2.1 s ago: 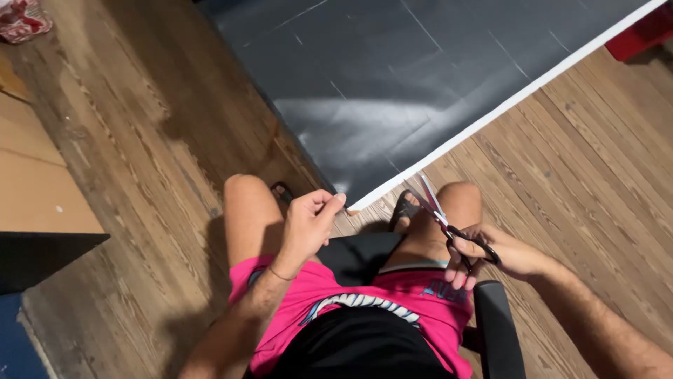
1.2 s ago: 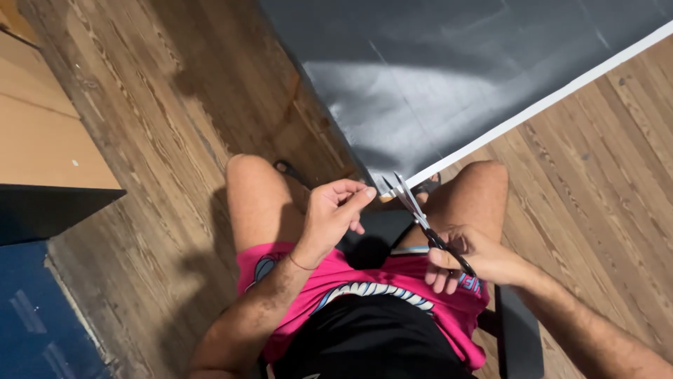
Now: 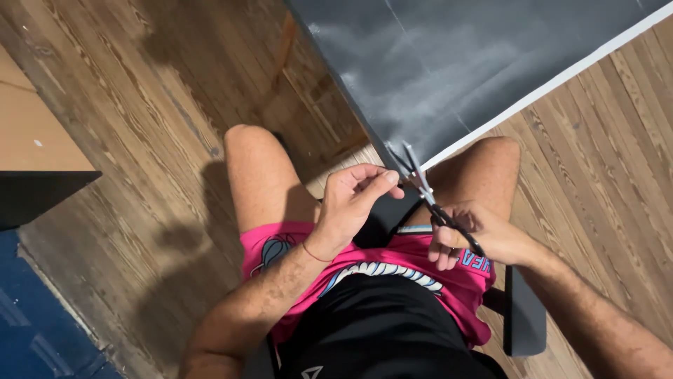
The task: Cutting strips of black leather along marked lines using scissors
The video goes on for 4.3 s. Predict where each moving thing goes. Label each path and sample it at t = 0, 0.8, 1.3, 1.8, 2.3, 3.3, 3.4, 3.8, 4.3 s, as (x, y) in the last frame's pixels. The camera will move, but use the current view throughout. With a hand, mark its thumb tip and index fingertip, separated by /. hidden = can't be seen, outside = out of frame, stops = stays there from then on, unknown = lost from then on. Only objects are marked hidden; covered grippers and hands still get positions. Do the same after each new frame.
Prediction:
black-handled scissors: (428, 197) (417, 193) (416, 198) (418, 197) (417, 197) (418, 197) (418, 196) (414, 191) (411, 186)
black leather sheet: (457, 58) (446, 61) (444, 66) (443, 70) (445, 73) (441, 64) stops
right hand: (431, 236)/(433, 246) (411, 232)/(417, 234) (415, 233)/(418, 240) (415, 233)/(419, 240) (411, 236)/(419, 243) (411, 237)/(426, 249) (412, 238)/(428, 250) (409, 225)/(420, 245) (408, 221)/(418, 239)

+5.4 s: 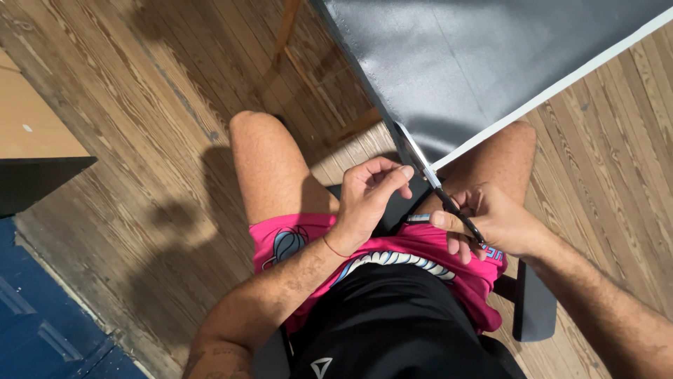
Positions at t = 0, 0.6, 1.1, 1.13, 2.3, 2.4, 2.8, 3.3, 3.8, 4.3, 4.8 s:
black-handled scissors: (433, 181) (430, 178) (424, 172) (423, 171) (417, 158) (416, 157) (412, 152) (408, 143) (405, 141) (399, 134) (397, 128)
black leather sheet: (473, 58) (469, 46) (472, 45) (471, 45) (479, 13) (478, 12) (478, 13) outside (474, 10) (465, 12) outside
left hand: (411, 169)/(411, 173) (413, 171)/(413, 175) (414, 173)/(411, 179) (414, 173)/(411, 179) (409, 178)/(407, 186) (408, 179)/(407, 188) (413, 181)/(408, 189) (413, 176)/(408, 192) (409, 181)/(405, 192) (406, 183)/(409, 187) (407, 181)/(411, 188)
right hand: (428, 222)/(444, 234) (422, 215)/(438, 229) (416, 207)/(431, 225) (416, 208)/(431, 226) (407, 188)/(429, 210) (405, 184)/(429, 209) (402, 182)/(427, 208) (400, 175)/(415, 200) (394, 169)/(413, 193) (386, 165)/(409, 190) (387, 160)/(413, 185)

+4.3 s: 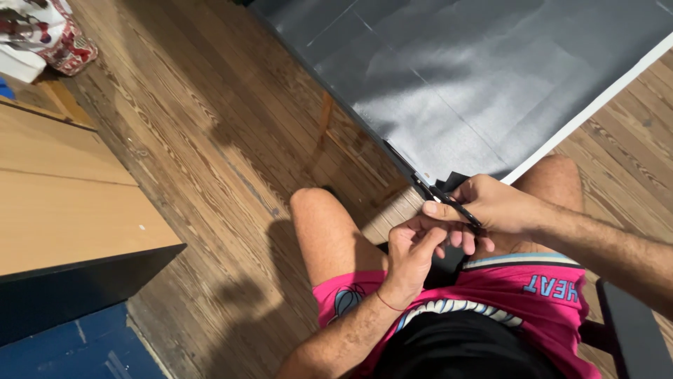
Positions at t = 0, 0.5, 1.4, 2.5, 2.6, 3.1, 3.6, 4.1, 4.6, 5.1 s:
black-handled scissors: (427, 185) (425, 181) (411, 166) (408, 159) (408, 156) (402, 144) (405, 151) (396, 142) (390, 137) (389, 136)
black leather sheet: (463, 82) (473, 66) (483, 38) (488, 12) (478, 16) (469, 13) (462, 17) (456, 13) (454, 5) (455, 11)
left hand: (446, 226)/(449, 229) (448, 225)/(453, 230) (454, 228)/(450, 237) (374, 140)/(374, 141) (378, 138)/(376, 140) (380, 137)/(377, 142) (376, 136)/(375, 143) (377, 132)/(376, 138) (376, 134)/(374, 140) (373, 136)/(374, 140)
right hand: (421, 213)/(447, 232) (421, 209)/(450, 227) (407, 189)/(443, 222) (404, 182)/(433, 202) (404, 179)/(434, 198) (399, 173)/(428, 192) (401, 183)/(427, 197) (386, 163)/(415, 184) (386, 164)/(413, 183) (384, 156)/(413, 181)

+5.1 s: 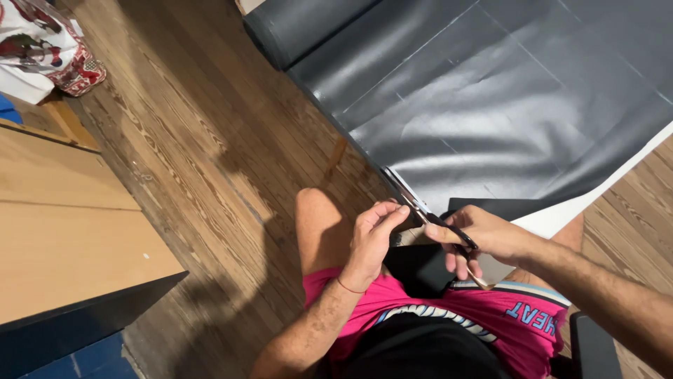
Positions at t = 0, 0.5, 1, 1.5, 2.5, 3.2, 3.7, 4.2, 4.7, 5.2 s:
black-handled scissors: (425, 211) (414, 201) (408, 194) (398, 186) (387, 175) (374, 165) (371, 162) (366, 155) (510, 185) (603, 214)
black leather sheet: (489, 105) (485, 107) (480, 109) (482, 109) (478, 100) (475, 104) (478, 107) (477, 107) (492, 116) (492, 116)
left hand: (408, 208)/(407, 208) (411, 210)/(409, 209) (410, 210)/(410, 209) (410, 208)/(407, 209) (411, 213)/(408, 208) (412, 217)/(409, 215) (412, 212)/(409, 211) (409, 214)/(407, 213) (363, 220)/(367, 219) (464, 261)/(448, 247)
right hand: (422, 232)/(446, 254) (409, 223)/(436, 240) (403, 217)/(430, 236) (394, 209)/(422, 225) (382, 195)/(406, 216) (369, 181)/(394, 201) (368, 183)/(394, 196) (360, 179)/(386, 191) (516, 227)/(502, 224) (616, 261)/(584, 246)

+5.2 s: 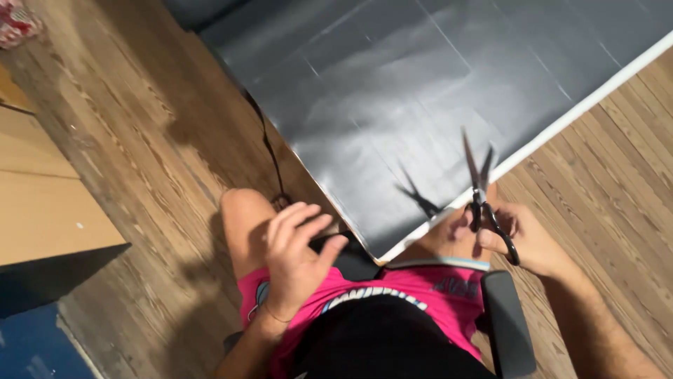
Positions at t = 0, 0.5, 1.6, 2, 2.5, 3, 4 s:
black-handled scissors: (480, 196) (474, 262) (455, 240) (452, 239) (444, 233) (443, 230) (436, 221)
black leather sheet: (431, 100) (431, 100) (434, 86) stops
left hand: (344, 234)/(328, 219) (395, 256)/(390, 249) (382, 244)/(365, 254) (383, 246)/(365, 254) (384, 248)/(359, 252) (382, 247)/(360, 251) (384, 249)/(368, 250)
right hand: (479, 240)/(465, 226) (486, 287)/(486, 310) (454, 267)/(470, 280) (451, 269)/(470, 283) (443, 260)/(458, 277) (441, 259)/(458, 275) (431, 246)/(450, 263)

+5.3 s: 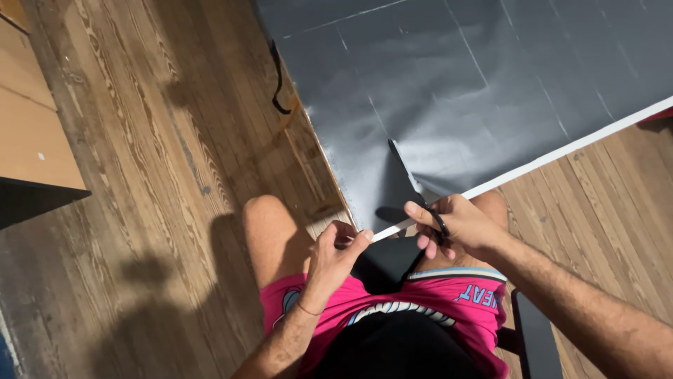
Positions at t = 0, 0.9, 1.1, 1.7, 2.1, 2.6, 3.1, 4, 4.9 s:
black-handled scissors: (415, 186) (405, 175) (404, 171) (398, 165) (391, 154) (387, 143) (389, 139) (384, 123) (373, 107)
black leather sheet: (457, 93) (445, 92) (446, 91) (444, 89) (440, 83) (444, 80) (449, 73) (456, 52) (448, 52)
left hand: (374, 233)/(357, 235) (374, 233)/(361, 241) (374, 233)/(362, 240) (363, 241)/(353, 249) (363, 239)/(356, 247) (361, 239)/(304, 202) (369, 183)/(338, 87) (367, 187)/(338, 87) (364, 187)/(335, 88)
right hand: (405, 210)/(421, 232) (393, 190)/(410, 214) (391, 191)/(408, 214) (386, 185)/(405, 207) (377, 171)/(407, 207) (373, 160)/(404, 196) (383, 152)/(399, 181) (374, 136)/(395, 165) (361, 122)/(380, 150)

